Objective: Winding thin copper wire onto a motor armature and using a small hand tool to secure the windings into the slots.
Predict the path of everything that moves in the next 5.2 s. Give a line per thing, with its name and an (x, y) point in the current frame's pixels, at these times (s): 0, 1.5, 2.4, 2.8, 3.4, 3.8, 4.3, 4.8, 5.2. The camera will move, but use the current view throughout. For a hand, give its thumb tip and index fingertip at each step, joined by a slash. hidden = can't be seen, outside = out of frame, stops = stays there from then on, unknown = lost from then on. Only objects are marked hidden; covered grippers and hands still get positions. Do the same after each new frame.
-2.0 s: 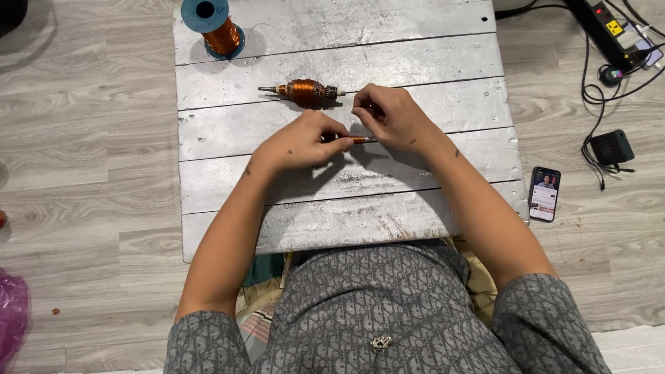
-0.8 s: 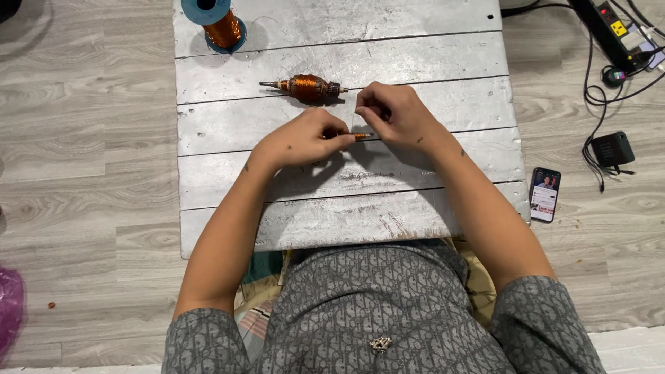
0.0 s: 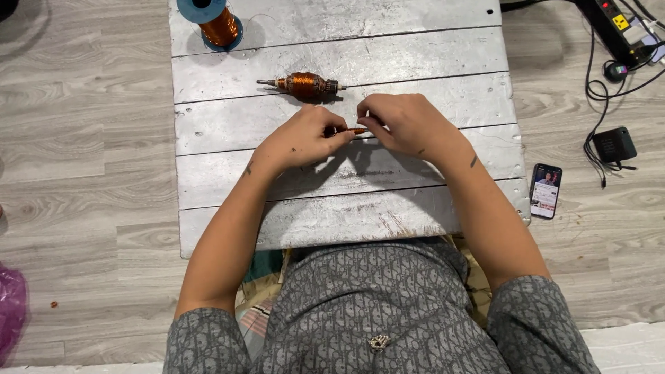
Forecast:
small screwdriver wrapped in copper wire: (350, 131) (341, 105) (340, 85) (349, 97) (342, 89) (344, 98) (344, 106) (337, 107) (351, 143)
left hand: (352, 134)/(346, 145) (356, 107)/(347, 131) (341, 90)/(342, 97) (348, 96)/(351, 104) (345, 91)/(345, 95) (342, 102)/(341, 108) (343, 111)/(338, 126) (333, 107)/(332, 126) (349, 142)/(343, 152)
right hand: (363, 120)/(365, 116) (362, 137)/(353, 109) (366, 107)/(362, 102) (356, 104)/(354, 106) (359, 105)/(357, 104) (358, 115)/(357, 112) (357, 114)/(356, 114) (349, 119)/(347, 117) (356, 110)/(358, 108)

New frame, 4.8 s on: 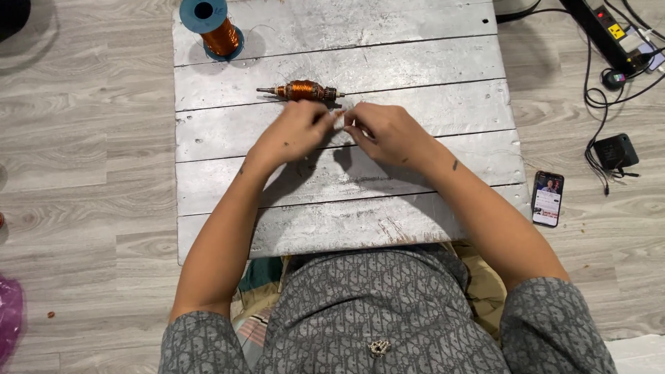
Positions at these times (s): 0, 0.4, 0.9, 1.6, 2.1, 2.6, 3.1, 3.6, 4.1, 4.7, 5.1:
small screwdriver wrapped in copper wire: (337, 115) (350, 150) (353, 147) (333, 90) (338, 99) (343, 110) (348, 115) (340, 104) (337, 101) (326, 84) (331, 92)
left hand: (332, 116)/(332, 134) (348, 149)/(343, 159) (352, 147)/(354, 154) (345, 96)/(343, 105) (357, 109)/(354, 109) (360, 119)/(347, 119) (362, 126)/(352, 124) (358, 112)/(356, 115) (352, 106)/(352, 104) (334, 85)/(332, 102) (341, 95)/(340, 105)
right hand: (348, 127)/(346, 125) (355, 118)/(357, 116) (355, 118)/(358, 118) (358, 113)/(364, 91) (363, 104)/(368, 102) (370, 115)/(368, 111) (366, 121)/(368, 113) (367, 104)/(366, 111) (358, 113)/(364, 108) (378, 119)/(381, 120) (362, 127)/(368, 86)

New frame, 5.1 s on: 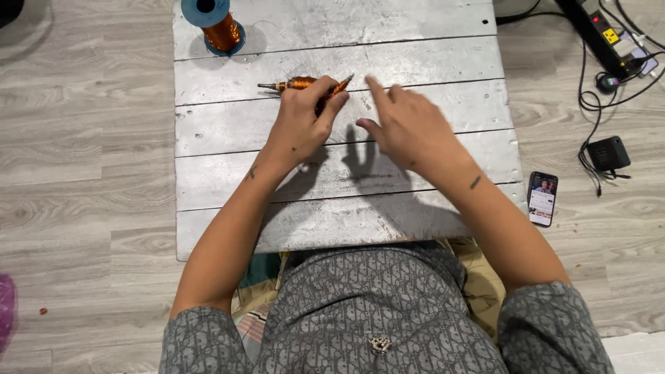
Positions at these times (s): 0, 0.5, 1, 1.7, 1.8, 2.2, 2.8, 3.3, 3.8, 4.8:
small screwdriver wrapped in copper wire: (337, 90) (342, 101) (344, 85) (354, 141) (346, 118) (351, 107) (361, 99) (425, 71) (323, 13) (339, 96)
left hand: (346, 94)/(344, 104) (346, 118)/(348, 115) (342, 89)/(343, 89) (346, 141)/(344, 142) (342, 120)/(339, 125) (343, 112)/(348, 128) (366, 101)/(368, 106) (426, 79)/(418, 93) (330, 25)/(339, 43) (343, 102)/(337, 110)
right hand: (365, 126)/(372, 86) (365, 113)/(364, 130) (368, 109)/(364, 128) (361, 121)/(361, 118) (356, 124)/(356, 120) (364, 106)/(364, 105) (373, 117)/(375, 112) (530, 85)/(524, 85) (535, 8)/(534, 34) (356, 107)/(355, 108)

